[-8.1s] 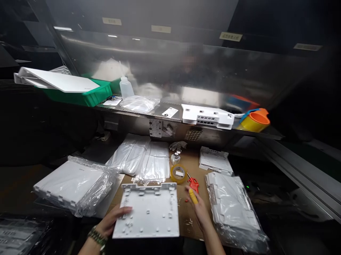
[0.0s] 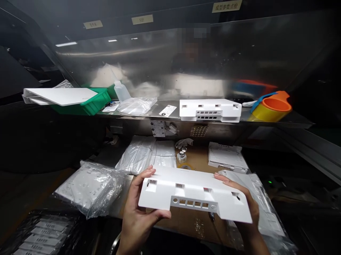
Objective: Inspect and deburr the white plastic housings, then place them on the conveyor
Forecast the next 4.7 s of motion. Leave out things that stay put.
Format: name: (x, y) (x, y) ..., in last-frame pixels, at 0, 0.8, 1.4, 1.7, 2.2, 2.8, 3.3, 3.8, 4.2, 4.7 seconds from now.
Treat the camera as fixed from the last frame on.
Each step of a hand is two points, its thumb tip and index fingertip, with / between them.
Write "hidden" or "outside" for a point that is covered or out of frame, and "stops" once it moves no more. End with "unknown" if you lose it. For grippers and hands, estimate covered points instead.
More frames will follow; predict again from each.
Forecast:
white plastic housing: (193, 193) (178, 185) (170, 188) (171, 187) (173, 190) (178, 191) (166, 195) (124, 194) (127, 187) (134, 181)
small white wipe: (187, 172) (187, 172) (187, 172) (187, 172) (187, 172) (187, 172) (187, 172) (185, 172) (182, 154) (181, 155)
left hand: (171, 208)/(151, 173) (110, 195)/(148, 183) (119, 187)/(144, 179) (116, 190)/(143, 173) (135, 183)/(139, 180) (146, 196)/(151, 193) (150, 207)/(155, 199) (120, 206)/(118, 200) (124, 200)/(124, 193) (130, 195)/(129, 186)
right hand: (229, 195)/(225, 184) (229, 212)/(221, 198) (220, 213)/(215, 196) (220, 211)/(215, 194) (220, 205)/(213, 190) (221, 200)/(216, 189) (203, 188)/(197, 179) (183, 173)/(183, 169) (184, 158)/(184, 154) (180, 156)/(181, 153)

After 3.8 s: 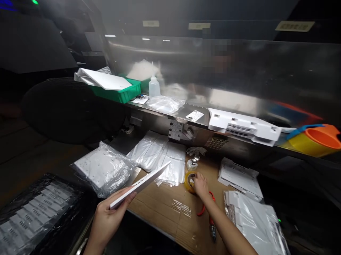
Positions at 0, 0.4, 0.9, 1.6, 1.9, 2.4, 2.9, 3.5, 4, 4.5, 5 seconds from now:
white plastic housing: (140, 185) (145, 179) (153, 175) (165, 173) (168, 176) (168, 179) (174, 183) (178, 172) (163, 174) stops
small white wipe: (192, 180) (194, 161) (192, 162) (172, 179) (172, 187) (186, 175) (233, 161) (201, 183) (175, 203) (157, 215) (157, 208)
left hand: (135, 195)/(133, 189) (139, 191)/(141, 184) (147, 187)/(148, 179) (158, 190)/(168, 181) (161, 192)/(172, 184) (161, 195)/(173, 187) (164, 193)/(165, 186) (160, 191)/(142, 157) (149, 164)/(162, 154) (151, 163)/(143, 150) (145, 163)/(147, 150)
right hand: (190, 180)/(191, 176) (195, 166)/(195, 161) (191, 162)/(192, 160) (180, 185)/(176, 182) (182, 188)/(178, 185) (191, 179)/(187, 179) (235, 165)/(238, 162) (204, 181)/(197, 179) (182, 210)/(176, 200) (163, 219)/(156, 213) (164, 212)/(159, 206)

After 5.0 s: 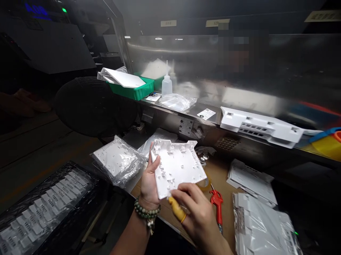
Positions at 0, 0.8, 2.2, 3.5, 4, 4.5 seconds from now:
white plastic housing: (177, 166) (165, 172) (182, 183) (171, 198) (149, 206) (93, 252)
red air blow gun: (217, 200) (217, 200) (217, 200) (217, 200) (223, 201) (149, 244)
small white wipe: (170, 196) (208, 182) (193, 176) hidden (202, 181) (202, 181)
left hand: (159, 155)/(160, 144) (136, 158)/(155, 150) (186, 187)/(187, 173) (146, 180)/(150, 167) (124, 189)/(147, 186) outside
right hand: (176, 200)/(172, 194) (220, 191)/(213, 186) (201, 183)/(197, 176) (212, 190)/(212, 184) (222, 214)/(220, 205) (155, 253)/(160, 248)

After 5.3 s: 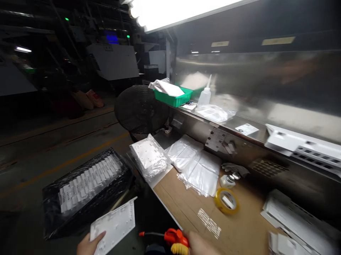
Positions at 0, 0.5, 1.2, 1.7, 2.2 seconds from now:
white plastic housing: (113, 226) (149, 225) (211, 223) outside (242, 236)
red air blow gun: (175, 237) (209, 239) (257, 230) hidden hidden
right hand: outside/(176, 248) (208, 245)/(205, 246) (250, 241)/(236, 235) outside outside

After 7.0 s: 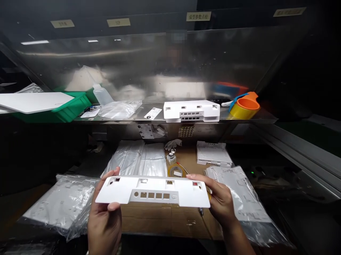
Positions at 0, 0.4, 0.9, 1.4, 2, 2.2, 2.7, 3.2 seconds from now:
white plastic housing: (153, 191) (161, 194) (170, 195) (127, 214) (109, 219) (109, 216) (110, 209) (116, 210)
small white wipe: (177, 173) (177, 173) (177, 173) (176, 173) (171, 157) (170, 158) (152, 172) (150, 177)
right hand: (197, 187)/(192, 178) (203, 190)/(198, 181) (208, 194)/(201, 185) (176, 172)/(176, 169) (171, 156)/(172, 153) (168, 157)/(169, 154) (157, 173)/(154, 169) (154, 182)/(150, 181)

